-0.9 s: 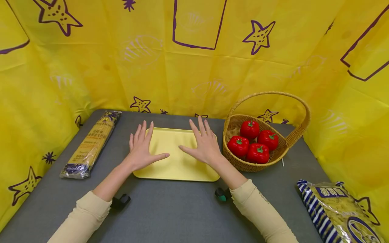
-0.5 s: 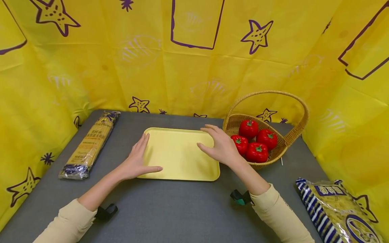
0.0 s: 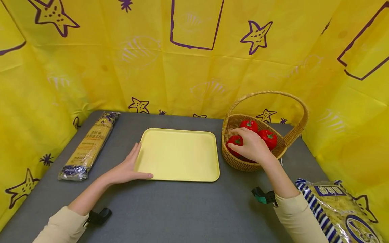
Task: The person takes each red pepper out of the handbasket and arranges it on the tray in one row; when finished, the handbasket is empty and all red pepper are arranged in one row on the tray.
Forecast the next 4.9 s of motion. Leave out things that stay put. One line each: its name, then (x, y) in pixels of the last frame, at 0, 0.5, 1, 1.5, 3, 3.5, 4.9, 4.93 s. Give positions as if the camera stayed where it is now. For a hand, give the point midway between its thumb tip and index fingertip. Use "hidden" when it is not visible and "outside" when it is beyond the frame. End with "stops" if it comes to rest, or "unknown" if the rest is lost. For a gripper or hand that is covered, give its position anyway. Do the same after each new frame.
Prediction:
red bell pepper: (235, 144) (235, 144) (236, 146) (235, 145) (238, 139) (237, 136) (213, 143) (213, 143)
right hand: (227, 139) (234, 144) (235, 145) (235, 145) (239, 136) (240, 133) (214, 140) (213, 140)

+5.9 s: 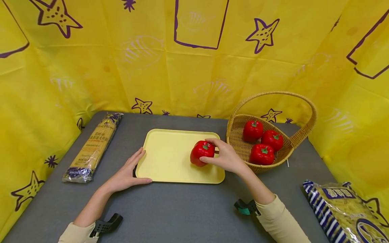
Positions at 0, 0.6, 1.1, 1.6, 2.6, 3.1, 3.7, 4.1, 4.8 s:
red bell pepper: (202, 153) (194, 154) (185, 154) (179, 153) (166, 149) (160, 147) (155, 145) stops
right hand: (201, 151) (191, 151) (183, 151) (176, 150) (162, 147) (155, 145) (150, 143) stops

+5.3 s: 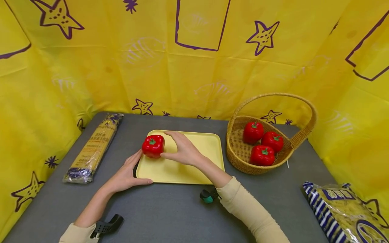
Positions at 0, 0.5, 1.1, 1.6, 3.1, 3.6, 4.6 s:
right hand: (159, 144) (172, 142) (186, 141) (198, 142) (235, 146) (251, 148) (256, 152)

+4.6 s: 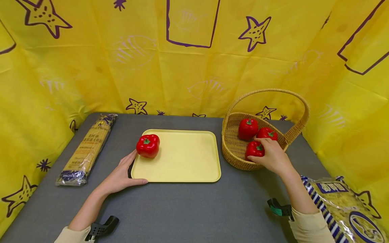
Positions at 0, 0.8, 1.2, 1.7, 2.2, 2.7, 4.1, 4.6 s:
red bell pepper: (255, 151) (253, 150) (249, 147) (244, 143) (239, 140) (226, 139) (198, 146) (191, 147)
right hand: (251, 149) (248, 146) (245, 143) (239, 139) (233, 137) (220, 136) (192, 143) (185, 144)

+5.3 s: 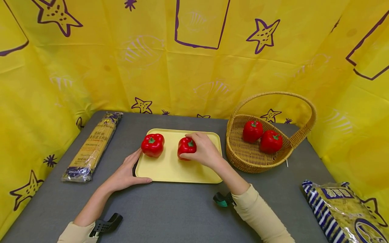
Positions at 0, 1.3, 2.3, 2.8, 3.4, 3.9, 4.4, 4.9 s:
red bell pepper: (188, 148) (176, 147) stops
right hand: (180, 147) (168, 146) (164, 145) (168, 145) (171, 142) (196, 136) (215, 137) (227, 139)

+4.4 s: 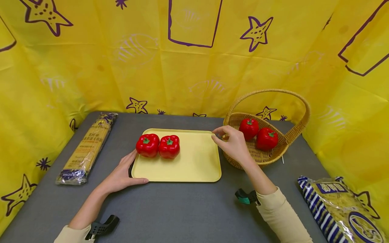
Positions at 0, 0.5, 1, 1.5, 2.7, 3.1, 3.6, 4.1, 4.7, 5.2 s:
red bell pepper: (249, 128) (249, 128) (249, 128) (249, 128) (248, 129) (247, 130) (247, 130) (246, 131) (243, 133) (242, 135)
right hand: (211, 136) (223, 137) (230, 137) (238, 130) (247, 124) (248, 125) (247, 126) (245, 128) (243, 131) (241, 133)

